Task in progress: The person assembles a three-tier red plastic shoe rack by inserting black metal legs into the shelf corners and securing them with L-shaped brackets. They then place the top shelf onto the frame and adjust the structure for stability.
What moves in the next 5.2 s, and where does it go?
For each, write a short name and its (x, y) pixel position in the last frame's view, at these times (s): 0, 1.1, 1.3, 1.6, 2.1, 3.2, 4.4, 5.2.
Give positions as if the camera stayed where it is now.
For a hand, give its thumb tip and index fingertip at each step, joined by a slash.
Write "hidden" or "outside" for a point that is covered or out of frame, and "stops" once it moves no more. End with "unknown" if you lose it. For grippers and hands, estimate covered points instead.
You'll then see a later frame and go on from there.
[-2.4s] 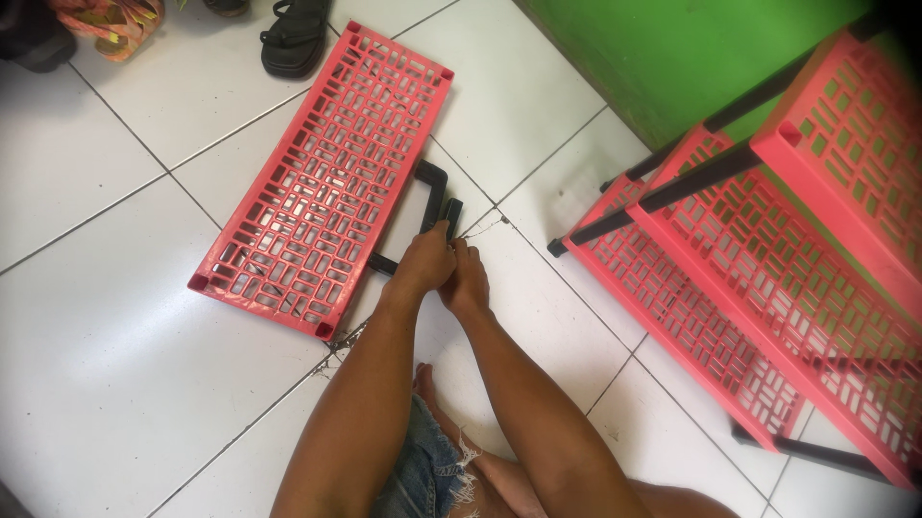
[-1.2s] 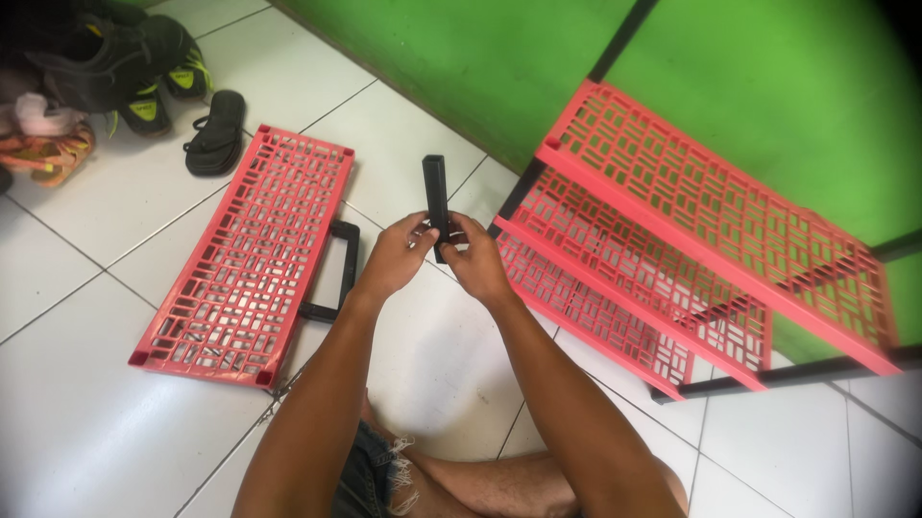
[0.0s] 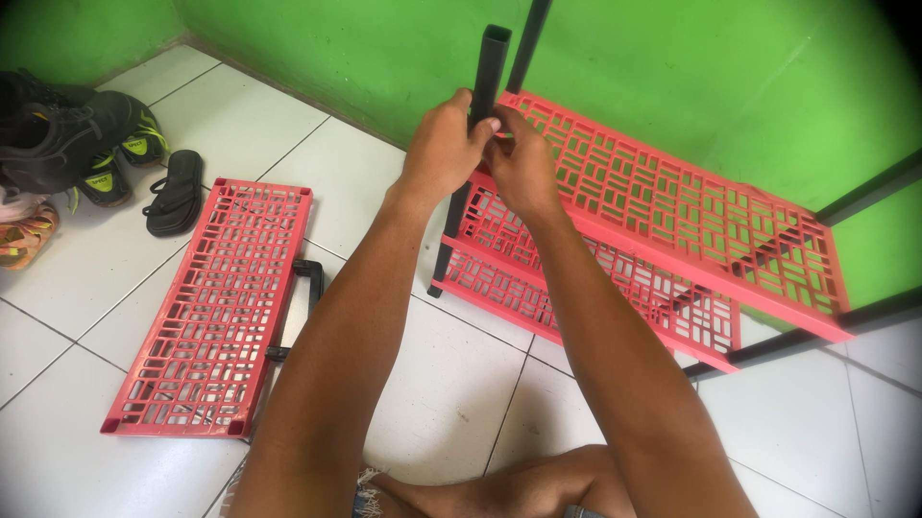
black square tube leg: (484, 95) (484, 101) (481, 109) (482, 107) (482, 104) (480, 138) stops
red plastic lattice shelf: (216, 302) (216, 302) (216, 302) (216, 302) (216, 302) (216, 302) (216, 302) (211, 326)
left hand: (493, 120)/(477, 114) (484, 128)/(469, 123) (490, 128)/(470, 127) (498, 114)/(472, 119) (496, 111)/(468, 120) (410, 204)/(389, 189) (226, 391)/(224, 384) (169, 450)/(180, 459)
right hand: (488, 138)/(491, 106) (480, 143)/(482, 123) (481, 143)/(484, 129) (479, 147)/(482, 136) (479, 146)/(483, 131) (431, 235)/(429, 234) (387, 397)/(387, 378) (371, 423)/(373, 405)

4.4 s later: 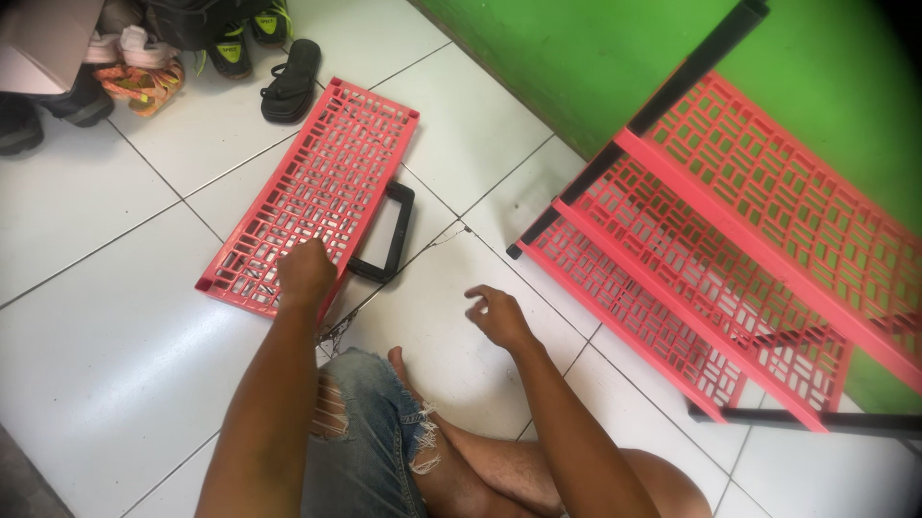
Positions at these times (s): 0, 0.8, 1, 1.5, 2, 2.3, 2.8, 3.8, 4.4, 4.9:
red plastic lattice shelf: (317, 197) (314, 205) (314, 203) (308, 187) (318, 128) (331, 63) outside outside outside outside
left hand: (324, 264)/(322, 257) (263, 299)/(267, 310) (259, 294)/(266, 302) (243, 261)/(237, 256) (264, 200)/(241, 177) (247, 188)/(221, 149) (227, 130)/(219, 68) outside outside outside
right hand: (469, 313)/(468, 298) (446, 332)/(448, 318) (447, 332)/(447, 319) (445, 333)/(445, 319) (428, 272)/(429, 234) (437, 227)/(443, 174) (505, 144)/(528, 48) outside outside outside

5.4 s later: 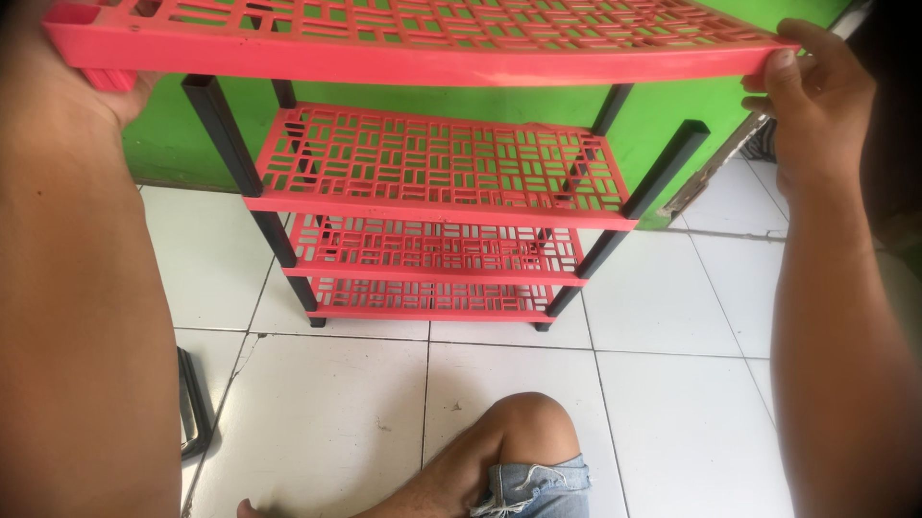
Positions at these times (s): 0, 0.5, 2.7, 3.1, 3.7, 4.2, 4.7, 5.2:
red plastic lattice shelf: (425, 22) (429, 34) (488, 80) (450, 76) (444, 81) (501, 74) (484, 63) (476, 65)
left hand: outside (104, 16)/(131, 6) unknown
right hand: (775, 46)/(785, 23) (753, 61)/(763, 42) (719, 110)/(712, 92) (726, 105)/(725, 79) (691, 143)/(727, 89) (704, 145)/(717, 117) (705, 145)/(709, 125) (234, 22)/(255, 25)

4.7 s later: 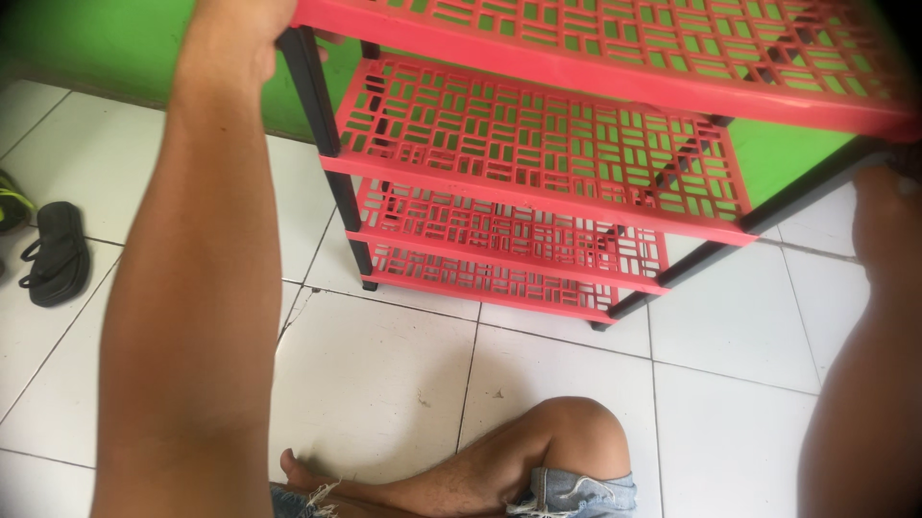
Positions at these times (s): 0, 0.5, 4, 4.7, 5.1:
right hand: (864, 163)/(875, 140) outside outside (824, 30)/(807, 46) (866, 33)/(849, 17)

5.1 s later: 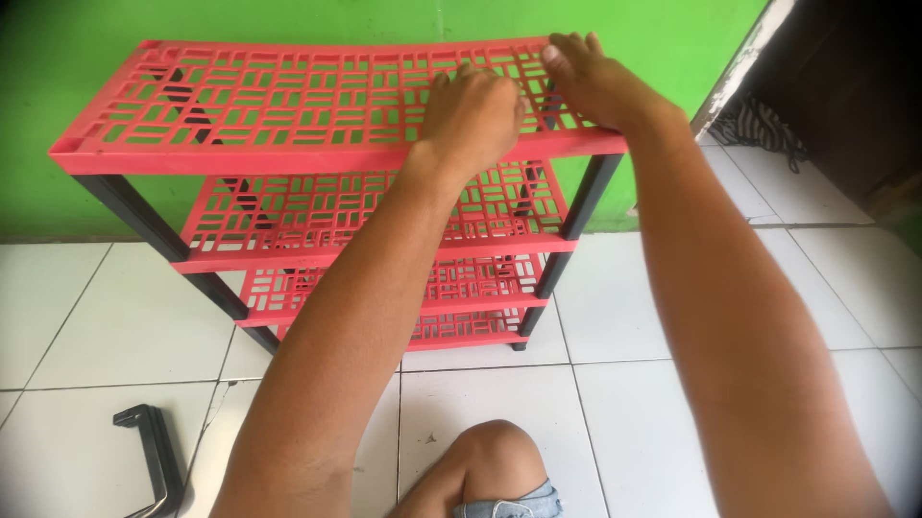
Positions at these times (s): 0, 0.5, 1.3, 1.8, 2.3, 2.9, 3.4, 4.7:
red plastic lattice shelf: (353, 101) (356, 97) (356, 100) (363, 101) (357, 107) (349, 109) (7, 192) (7, 192)
left hand: (520, 100)/(506, 109) (522, 107)/(519, 106) (519, 107)/(519, 110) (518, 105)/(516, 106) (513, 113)/(515, 114) (524, 119)/(501, 134) (414, 130)/(402, 143) outside
right hand: (553, 46)/(554, 33) (551, 8)/(553, 4) (579, 36)/(587, 14) (567, 51)/(572, 27) (554, 45)/(552, 63) (537, 90)/(549, 63) (436, 132)/(432, 96) outside

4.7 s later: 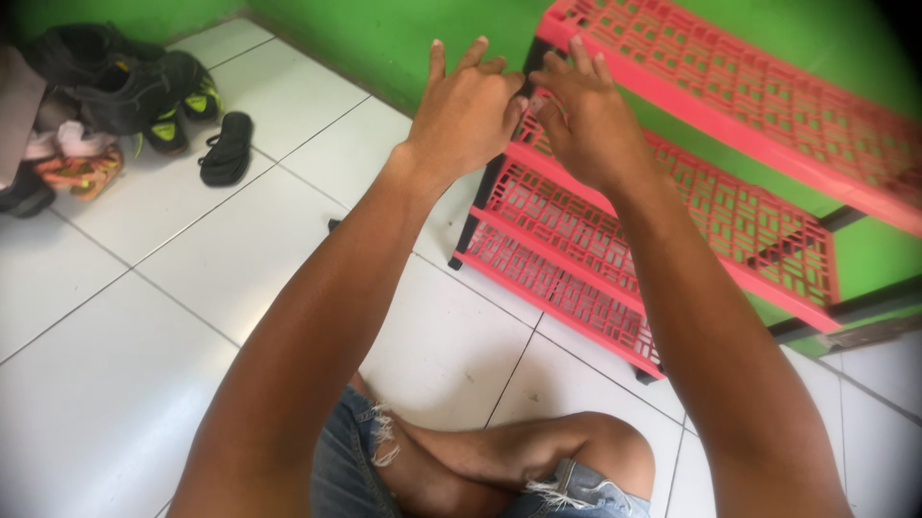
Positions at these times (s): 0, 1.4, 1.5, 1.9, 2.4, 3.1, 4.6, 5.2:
black U-shaped handle bracket: (349, 260) (349, 260) (349, 260) (349, 261) (351, 258) (357, 245) (403, 247) (399, 249)
left hand: (519, 104)/(519, 86) (346, 287)/(329, 277) (344, 292)/(328, 278) (344, 297)/(345, 292) (339, 299)/(337, 297) (339, 279)/(350, 260) (335, 272)/(330, 238) (338, 255)/(320, 223)
right hand: (540, 107)/(536, 75) (347, 279)/(349, 266) (346, 286)/(348, 273) (345, 298)/(343, 287) (350, 300)/(348, 290) (367, 294)/(372, 258) (390, 258)/(381, 263) (403, 255)/(394, 257)

